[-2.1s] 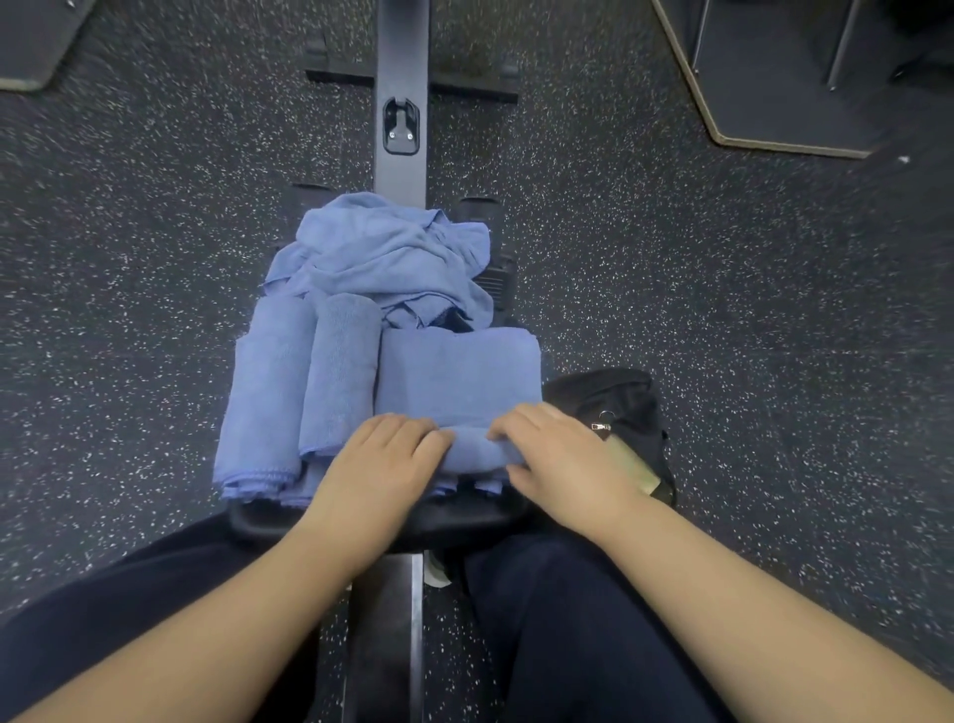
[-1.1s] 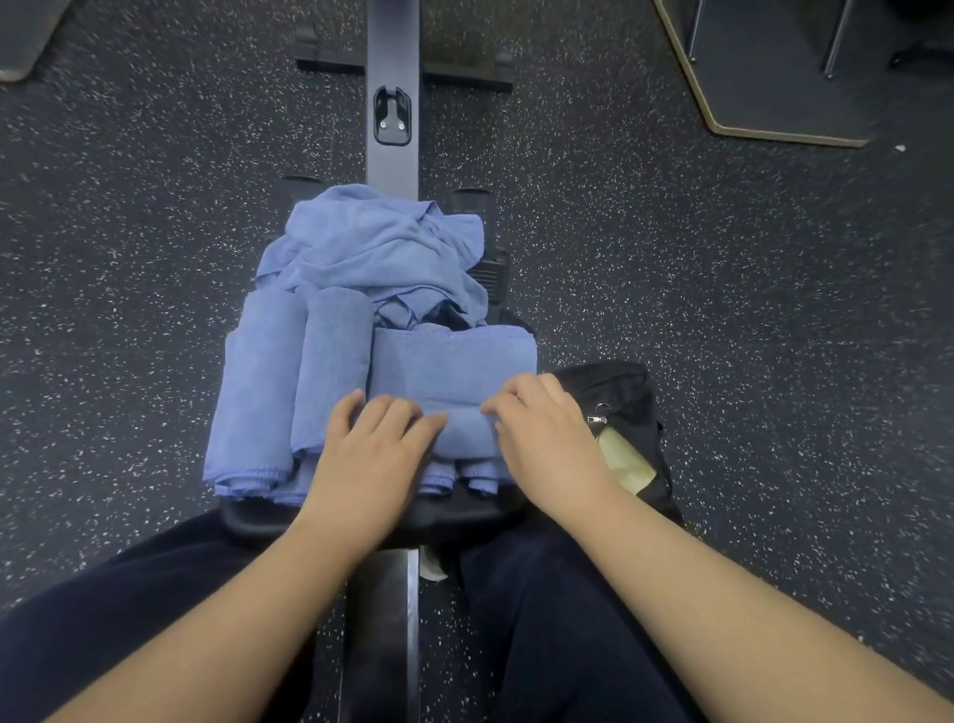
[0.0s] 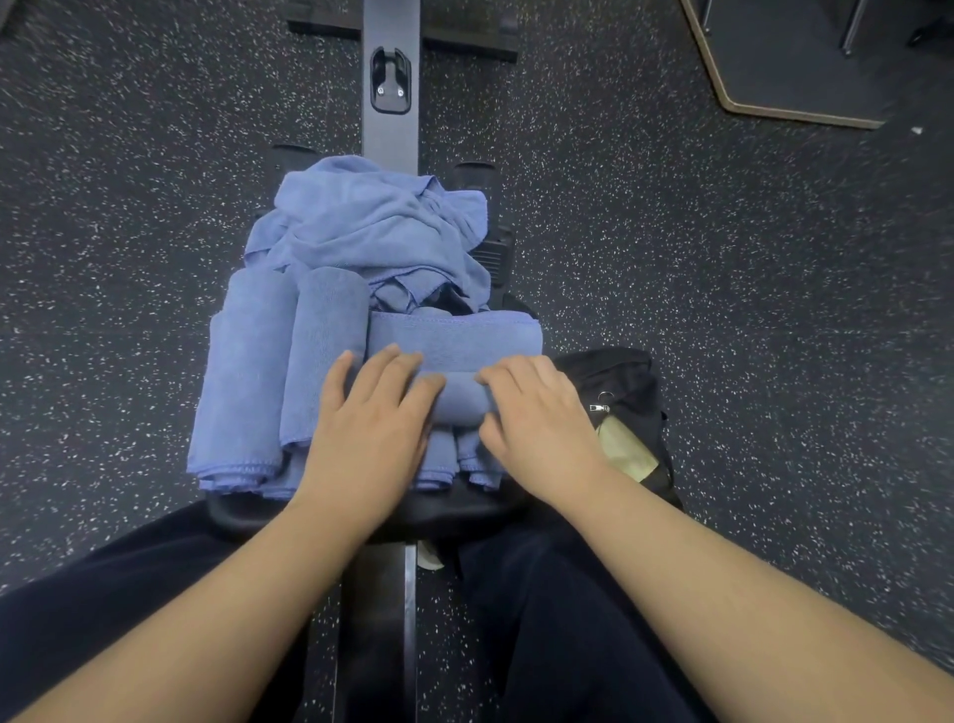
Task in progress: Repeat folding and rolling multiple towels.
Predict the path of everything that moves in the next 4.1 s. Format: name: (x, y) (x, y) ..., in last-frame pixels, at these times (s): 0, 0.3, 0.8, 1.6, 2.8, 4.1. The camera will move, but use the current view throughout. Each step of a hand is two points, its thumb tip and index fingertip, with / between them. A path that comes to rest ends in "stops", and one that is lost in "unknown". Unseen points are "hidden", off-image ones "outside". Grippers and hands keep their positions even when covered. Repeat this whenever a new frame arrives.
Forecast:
blue microfiber towel: (453, 380) (453, 366) (455, 347) (454, 338) (451, 382) (412, 383)
left hand: (419, 411)/(423, 387) (421, 410)/(446, 392) (422, 397)/(437, 366) (425, 387)/(438, 363) (435, 455)/(441, 430) (427, 416)/(382, 304)
right hand: (497, 415)/(488, 388) (491, 392)/(486, 378) (487, 379)/(479, 365) (490, 361)/(477, 338) (492, 439)/(486, 387) (400, 455)/(430, 372)

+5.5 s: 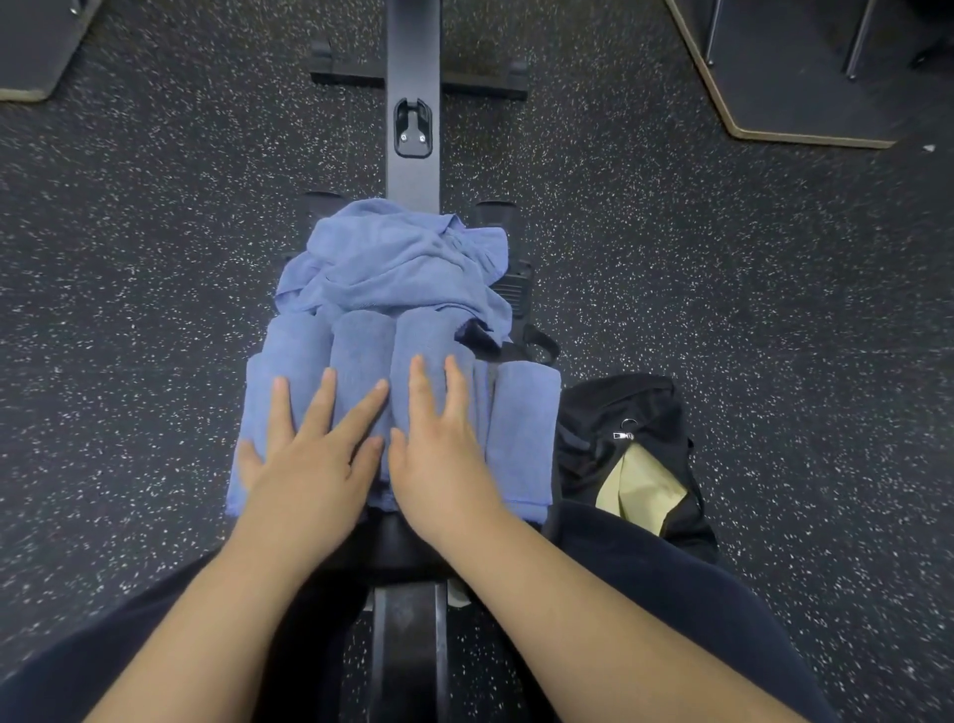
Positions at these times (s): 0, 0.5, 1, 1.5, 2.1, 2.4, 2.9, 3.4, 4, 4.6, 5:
blue microfiber towel: (431, 391) (428, 395) (432, 415) stops
left hand: (375, 427)/(381, 370) (435, 435)/(415, 376) (438, 454)/(415, 382) (433, 454)/(416, 380) (366, 459)/(335, 368) (368, 453)/(333, 366) (397, 467)/(409, 389) (398, 467)/(409, 388) (357, 397)/(347, 344) (370, 403)/(357, 355) (370, 401)/(359, 351)
right hand: (394, 426)/(413, 349) (428, 416)/(424, 363) (486, 460)/(509, 389) (491, 437)/(509, 372) (382, 478)/(428, 382) (385, 478)/(444, 385) (497, 460)/(506, 395) (492, 453)/(514, 382) (464, 337)/(457, 292) (432, 311)/(423, 275) (442, 279)/(440, 282)

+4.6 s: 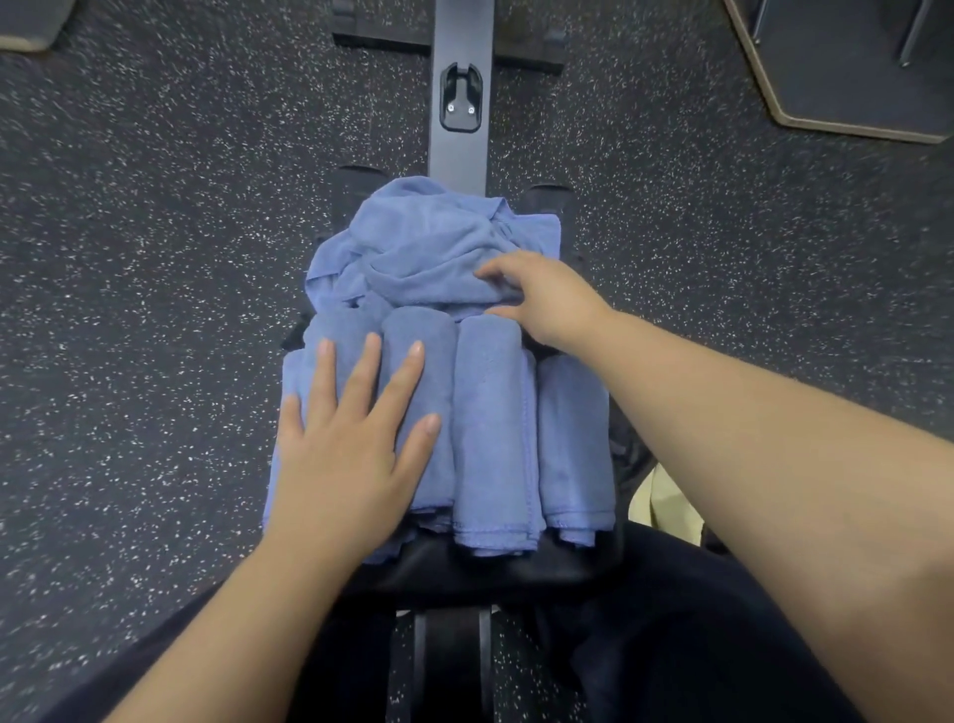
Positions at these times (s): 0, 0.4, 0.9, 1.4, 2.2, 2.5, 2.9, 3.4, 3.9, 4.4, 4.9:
blue Yoga Fitness towel: (440, 250) (439, 250) (432, 223) (592, 152) hidden hidden hidden hidden hidden hidden hidden
left hand: (431, 415)/(411, 356) (432, 414)/(414, 353) (427, 401)/(407, 330) (501, 303)/(467, 191) unknown
right hand: (487, 307)/(477, 266) (502, 273)/(497, 275) (484, 176)/(480, 192) outside unknown

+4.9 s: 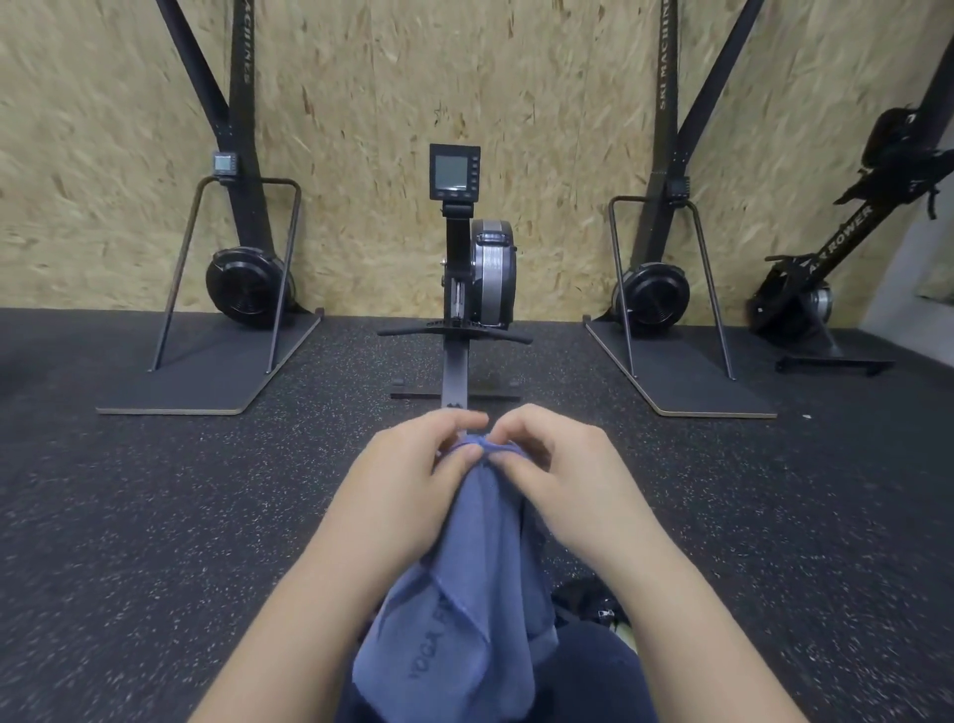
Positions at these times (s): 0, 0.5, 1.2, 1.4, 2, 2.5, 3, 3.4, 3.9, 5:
blue Yoga Fitness towel: (470, 589) (480, 559) (463, 544) (467, 554) (469, 594) (476, 596) (464, 609) (470, 620) (469, 620) (512, 564)
left hand: (478, 444)/(497, 420) (441, 426)/(454, 439) (388, 419)/(400, 429) (404, 435)/(414, 446) (459, 472)/(481, 471) (477, 504)/(507, 476) (467, 488)/(481, 487) (483, 508)/(486, 505) (481, 501)/(478, 504) (476, 545)/(463, 562)
right hand: (487, 453)/(483, 455) (525, 459)/(518, 459) (543, 455)/(556, 494) (526, 451)/(535, 491) (502, 460)/(502, 493) (491, 490)/(481, 474) (491, 495)/(471, 480) (484, 493)/(476, 501) (493, 497)/(461, 480) (557, 458)/(541, 456)

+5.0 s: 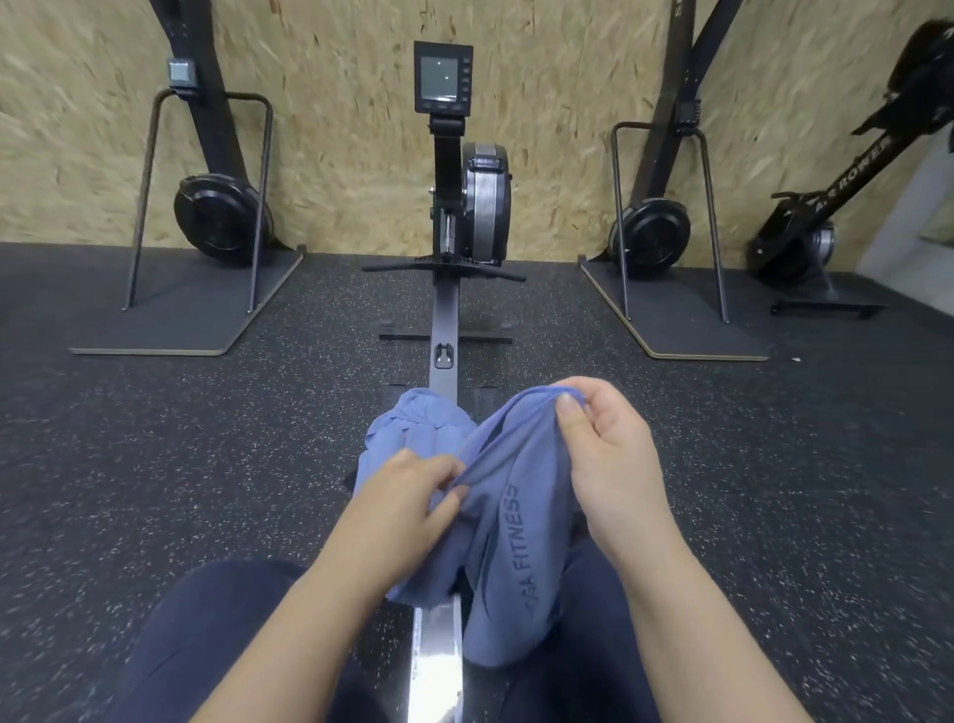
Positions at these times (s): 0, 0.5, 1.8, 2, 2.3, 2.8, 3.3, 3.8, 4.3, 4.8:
blue Yoga Fitness towel: (507, 507) (501, 483) (463, 481) (453, 464) (450, 454) (465, 504) (460, 532) (459, 546) (465, 537) (493, 473)
left hand: (467, 487)/(453, 505) (380, 475)/(364, 484) (319, 408)/(319, 421) (317, 383)/(317, 392) (319, 365)/(323, 372) (428, 422)/(435, 394) (476, 432)/(461, 428) (476, 439)/(457, 422) (469, 427)/(464, 407) (436, 466)/(434, 467)
right hand: (558, 395)/(541, 392) (614, 372)/(600, 363) (625, 387)/(611, 382) (613, 357)/(598, 357) (606, 352)/(592, 352) (521, 369)/(511, 381) (468, 414)/(443, 416) (476, 434)/(472, 459) (483, 401)/(464, 392) (538, 363)/(524, 357)

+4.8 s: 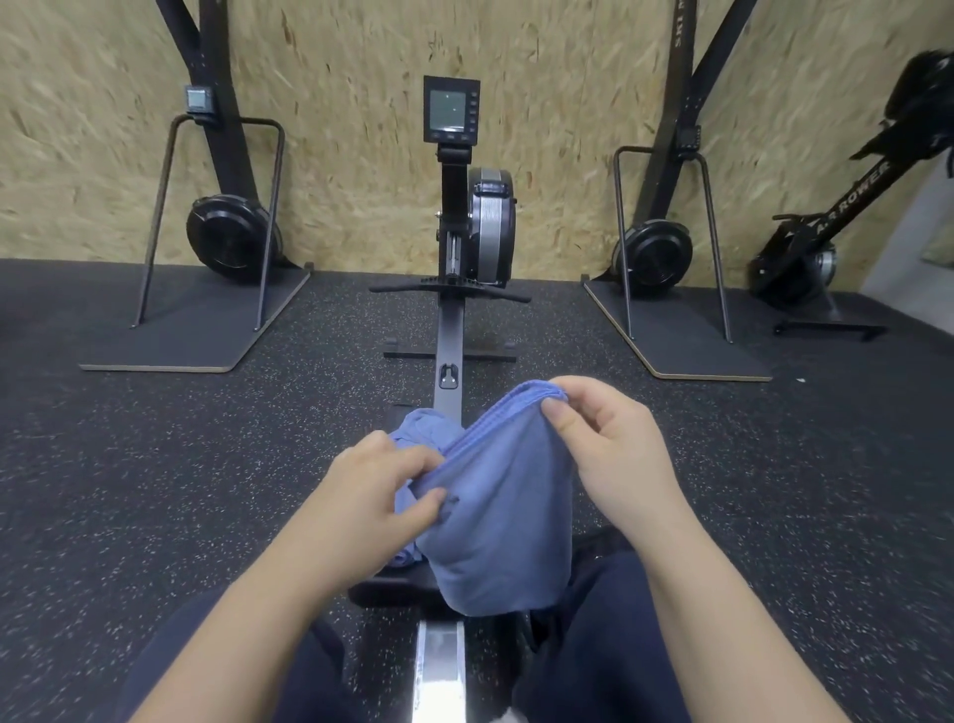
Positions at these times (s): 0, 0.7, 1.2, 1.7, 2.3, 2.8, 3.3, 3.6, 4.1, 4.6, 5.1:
blue Yoga Fitness towel: (499, 507) (474, 504) (459, 499) (437, 475) (413, 433) (414, 443) (420, 473) (420, 490) (421, 482) stops
left hand: (444, 500)/(441, 499) (418, 433)/(420, 423) (403, 474)/(407, 466) (388, 443)/(400, 425) (364, 389)/(371, 372) (376, 377)/(383, 367) (385, 407)/(391, 398) (393, 454)/(393, 428) (393, 544)/(398, 501) (375, 524)/(396, 513) (378, 530)/(392, 512)
right hand: (544, 398)/(530, 394) (553, 411)/(543, 413) (512, 439)/(510, 443) (499, 450)/(502, 446) (463, 395)/(466, 390) (458, 382)/(460, 383) (461, 407)/(460, 405) (449, 448)/(449, 434) (438, 533)/(436, 497) (456, 513)/(452, 508) (469, 522)/(457, 520)

